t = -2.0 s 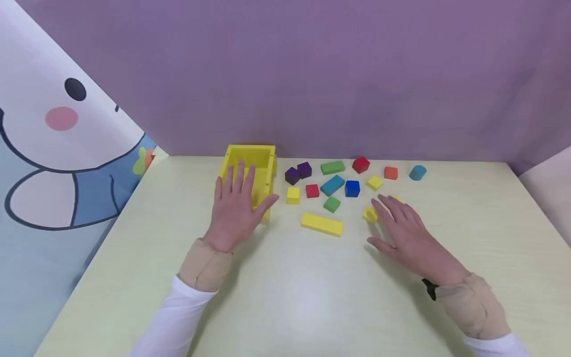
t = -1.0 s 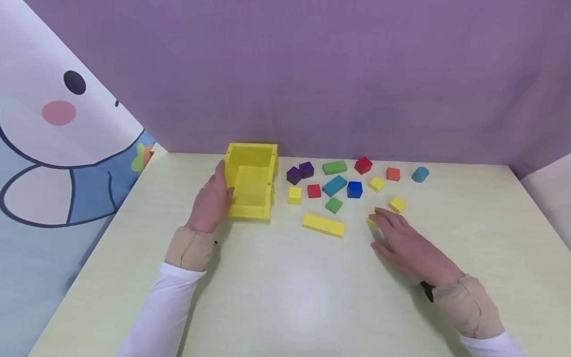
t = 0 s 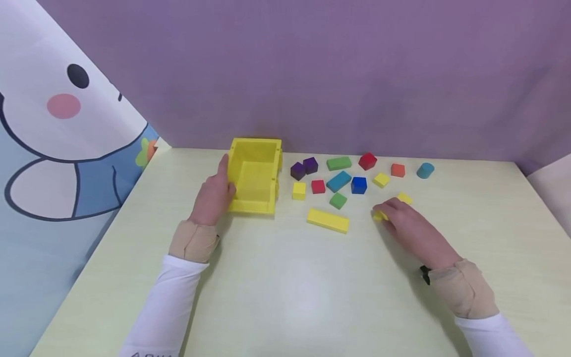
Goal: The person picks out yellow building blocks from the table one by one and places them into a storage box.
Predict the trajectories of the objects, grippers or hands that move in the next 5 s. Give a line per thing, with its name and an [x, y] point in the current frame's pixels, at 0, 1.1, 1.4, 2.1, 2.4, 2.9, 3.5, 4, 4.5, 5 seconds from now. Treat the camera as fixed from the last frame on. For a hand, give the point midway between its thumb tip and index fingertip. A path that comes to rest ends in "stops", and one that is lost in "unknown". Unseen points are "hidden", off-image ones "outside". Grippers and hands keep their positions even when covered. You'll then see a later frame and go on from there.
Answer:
small yellow block: [380, 215] [363, 201] [356, 199] [332, 190] [322, 187] [299, 182] [279, 179] [265, 182] [256, 183] [252, 189]
right hand: [377, 222] [357, 207] [351, 204] [327, 198] [316, 193] [292, 187] [271, 185] [258, 186] [251, 189] [250, 194]

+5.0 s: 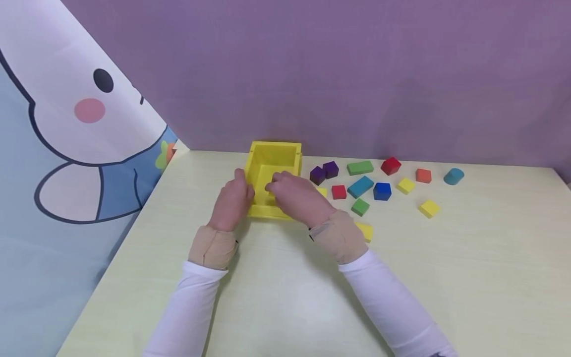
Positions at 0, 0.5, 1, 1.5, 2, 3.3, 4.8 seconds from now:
right hand: [269, 199] [271, 200] [274, 200] [271, 200] [268, 194] [310, 197] [310, 186]

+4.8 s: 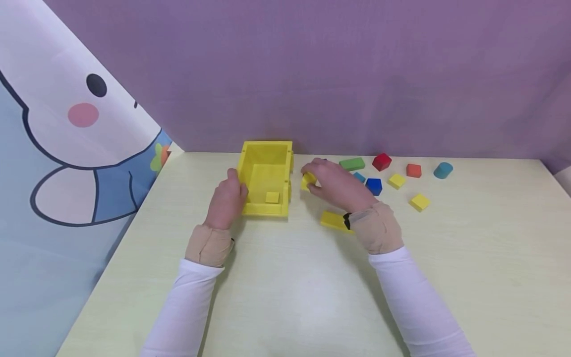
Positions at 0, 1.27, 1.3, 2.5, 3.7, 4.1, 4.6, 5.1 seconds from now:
yellow cube: [308, 181] [281, 172] [280, 172] [268, 185] [271, 188] stops
right hand: [302, 183] [273, 176] [272, 176] [265, 186] [262, 187] [268, 188] [282, 193] [305, 202]

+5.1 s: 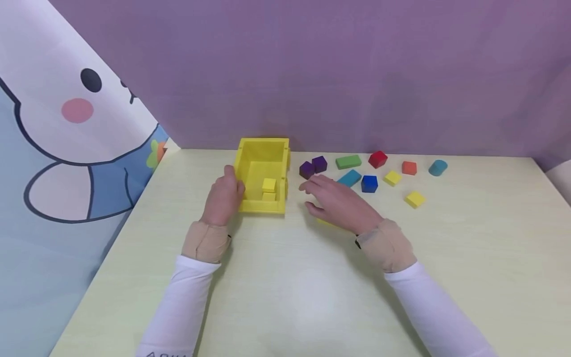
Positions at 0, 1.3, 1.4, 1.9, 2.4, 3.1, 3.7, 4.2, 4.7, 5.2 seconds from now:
long yellow block: [324, 221] [333, 217] [332, 215] [327, 203] [314, 186] [296, 175] [276, 164] [262, 158] [256, 156] [255, 158]
right hand: [302, 199] [326, 223] [326, 220] [319, 206] [306, 190] [288, 179] [269, 168] [255, 162] [249, 159] [249, 161]

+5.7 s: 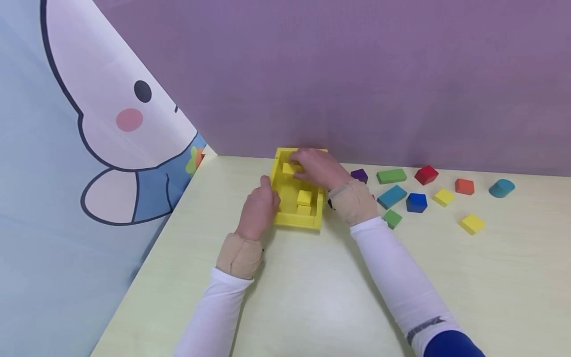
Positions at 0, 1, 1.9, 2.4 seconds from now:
right hand: [288, 172] [295, 176] [293, 175] [309, 166]

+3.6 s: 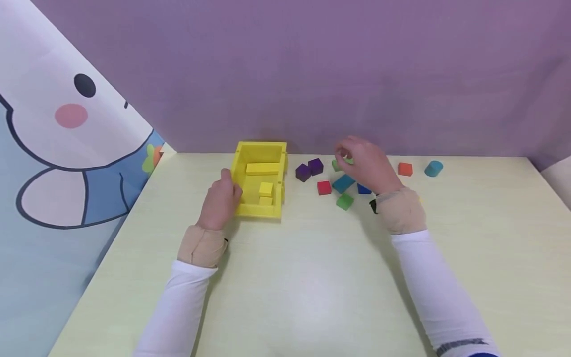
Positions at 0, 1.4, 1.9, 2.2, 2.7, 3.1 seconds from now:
small yellow block: hidden [386, 176] [389, 166] [384, 160] [366, 154] [345, 152]
right hand: [334, 157] [378, 178] [378, 172] [374, 167] [353, 160] [332, 158]

